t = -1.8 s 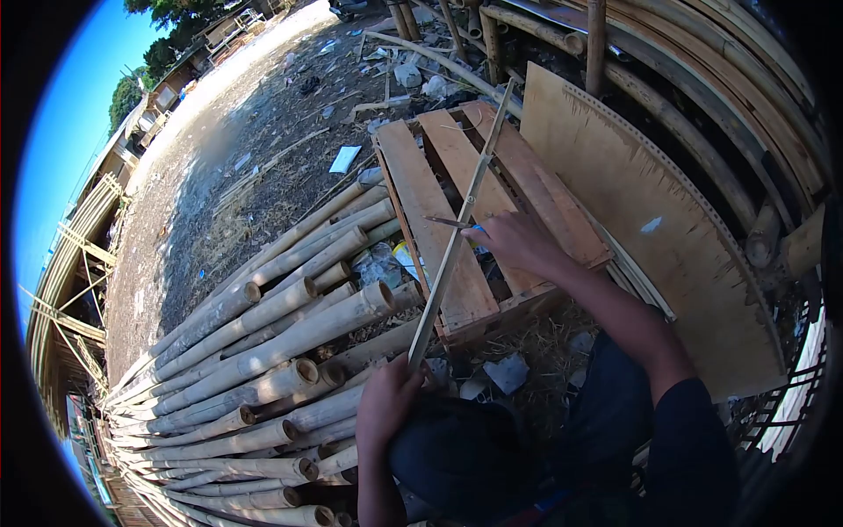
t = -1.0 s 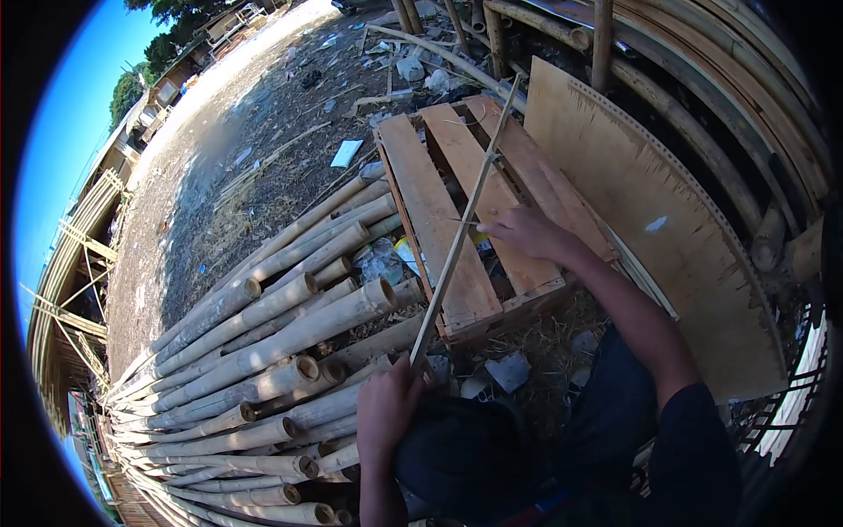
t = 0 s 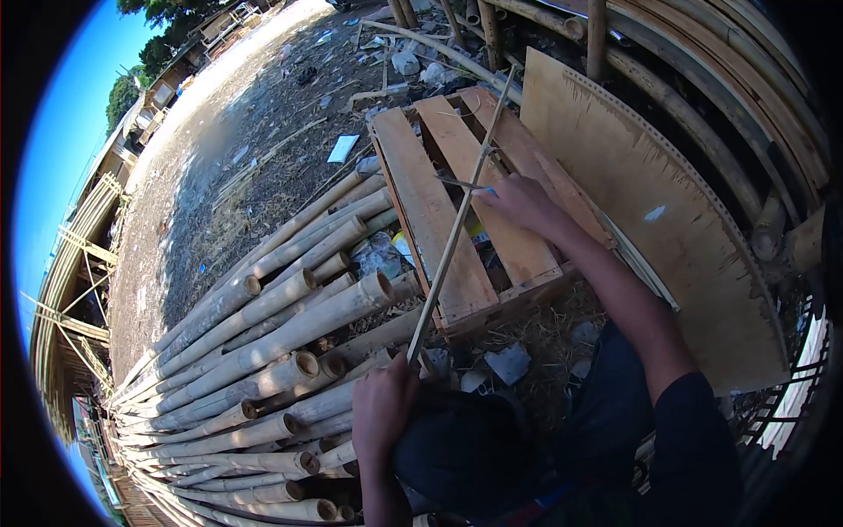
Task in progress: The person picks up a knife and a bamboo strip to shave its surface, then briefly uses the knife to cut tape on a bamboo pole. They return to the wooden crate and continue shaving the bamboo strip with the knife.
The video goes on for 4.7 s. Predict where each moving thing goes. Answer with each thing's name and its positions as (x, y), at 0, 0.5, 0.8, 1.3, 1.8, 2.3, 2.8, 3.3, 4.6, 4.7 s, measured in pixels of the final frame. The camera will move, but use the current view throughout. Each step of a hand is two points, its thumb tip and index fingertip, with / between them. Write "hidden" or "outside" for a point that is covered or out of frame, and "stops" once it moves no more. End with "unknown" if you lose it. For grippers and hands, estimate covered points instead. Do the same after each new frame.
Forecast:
blue-handled knife: (474, 187) (498, 152) (454, 222) (422, 310) (507, 169) (428, 285) (466, 211) (421, 327) (444, 262) (462, 219)
right hand: (476, 196)/(503, 204) (499, 161)/(520, 174) (456, 226)/(491, 247) (421, 321)/(456, 318) (508, 179)/(531, 198) (430, 296)/(467, 307) (469, 232)/(500, 251) (426, 339)/(460, 338) (446, 273)/(481, 285) (463, 232)/(497, 254)

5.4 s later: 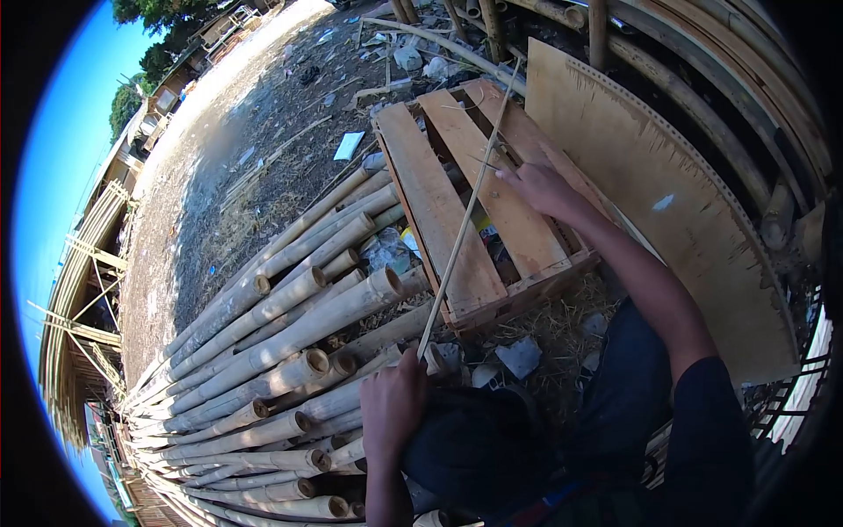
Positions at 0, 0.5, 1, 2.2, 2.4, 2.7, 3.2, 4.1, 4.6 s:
blue-handled knife: (498, 169) (486, 160) (485, 161) (468, 169) (490, 152) (469, 188) (486, 156) (499, 145) (480, 184)
right hand: (499, 172)/(529, 190) (488, 164)/(516, 177) (485, 163)/(511, 175) (472, 177)/(503, 187) (490, 172)/(516, 184) (480, 190)/(508, 203) (494, 164)/(516, 176) (505, 152)/(531, 166) (490, 188)/(512, 197)

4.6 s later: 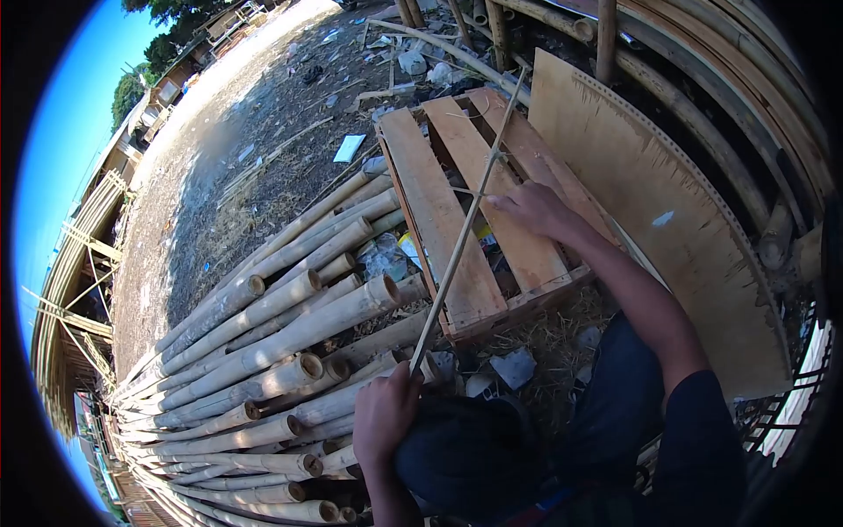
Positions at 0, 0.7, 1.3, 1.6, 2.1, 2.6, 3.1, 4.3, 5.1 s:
long thin bamboo strip: (472, 212) (475, 206) (474, 207) (474, 207) (471, 204) (471, 205) (472, 204) (464, 203) (453, 207)
blue-handled knife: (483, 195) (499, 168) (493, 165) (501, 155) (478, 188) (474, 189) (493, 162) (494, 162) (512, 163)
left hand: (420, 376)/(408, 379) (416, 378)/(404, 382) (421, 382)/(409, 390) (421, 382)/(409, 386) (417, 375)/(418, 382) (419, 381)/(420, 385) (420, 384)/(423, 387) (389, 371)/(398, 369) (379, 330)/(372, 317)
right hand: (493, 200)/(515, 209) (503, 172)/(526, 188) (491, 180)/(519, 192) (502, 164)/(527, 177) (480, 191)/(510, 202) (482, 190)/(509, 199) (492, 173)/(517, 184) (494, 171)/(521, 191) (524, 181)/(532, 177)

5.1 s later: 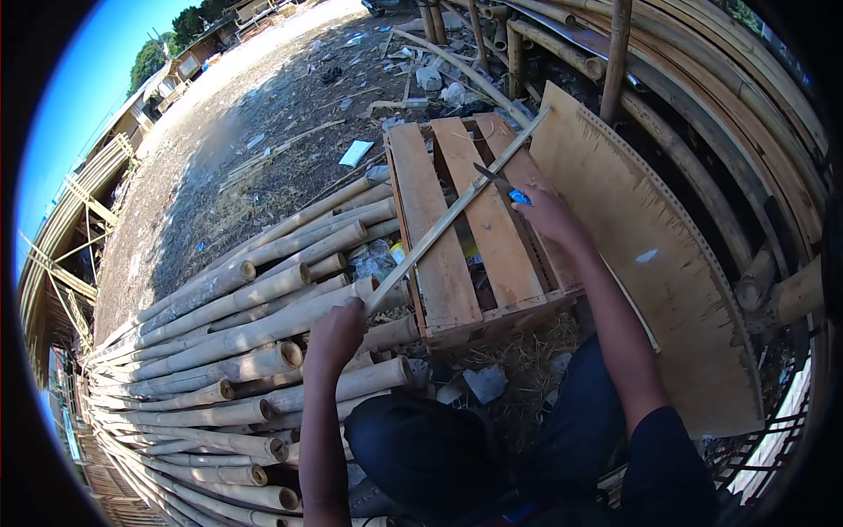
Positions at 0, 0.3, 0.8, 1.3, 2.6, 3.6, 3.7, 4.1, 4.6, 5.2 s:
long thin bamboo strip: (445, 220) (416, 233) (414, 236) (415, 249) (411, 255) (405, 266) (407, 264) (405, 272) (403, 280) (405, 282)
blue-handled knife: (506, 187) (487, 196) (484, 225) (440, 255) (447, 226) (473, 218) (472, 211) (488, 203) (470, 217) (488, 227)
left hand: (362, 324)/(357, 312) (336, 321)/(320, 295) (389, 276)/(371, 274) (376, 294)/(365, 291) (392, 286)/(381, 281) (398, 285)/(387, 282) (401, 283)/(390, 282) (403, 290)/(389, 289) stops
right hand: (515, 205)/(523, 202) (497, 215)/(505, 207) (491, 240)/(506, 237) (451, 266)/(472, 258) (453, 242)/(477, 246) (477, 239)/(488, 234) (494, 226)/(504, 223) (511, 226)/(515, 217) (485, 235)/(498, 234) (508, 239)/(519, 236)

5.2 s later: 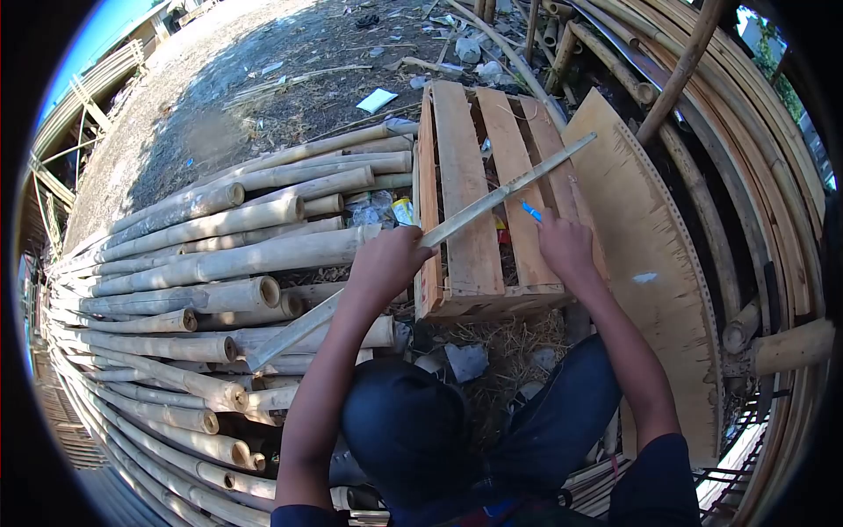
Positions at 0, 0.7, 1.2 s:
blue-handled knife: (522, 204) (519, 178) (523, 178)
right hand: (539, 222)/(549, 222) (534, 205)/(546, 213) (536, 201)/(549, 208)

